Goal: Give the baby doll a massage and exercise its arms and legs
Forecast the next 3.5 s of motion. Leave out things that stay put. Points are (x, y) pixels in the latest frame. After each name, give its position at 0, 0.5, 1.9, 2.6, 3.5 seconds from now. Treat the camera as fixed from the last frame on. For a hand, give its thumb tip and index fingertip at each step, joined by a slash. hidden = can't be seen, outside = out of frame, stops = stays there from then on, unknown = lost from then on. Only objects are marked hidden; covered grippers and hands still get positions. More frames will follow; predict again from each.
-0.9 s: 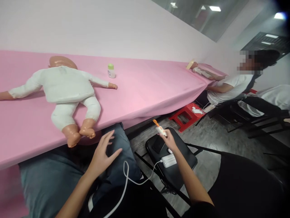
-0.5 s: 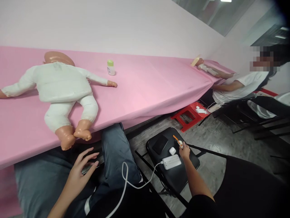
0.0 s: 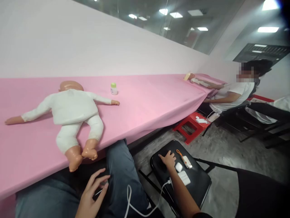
smartphone with patterned case: (164, 157) (162, 155) (130, 166) (164, 167) hidden
right hand: (160, 154)/(171, 150) (163, 146)/(159, 148) (134, 146)/(136, 137) (165, 149)/(171, 150) (76, 110)/(70, 99)

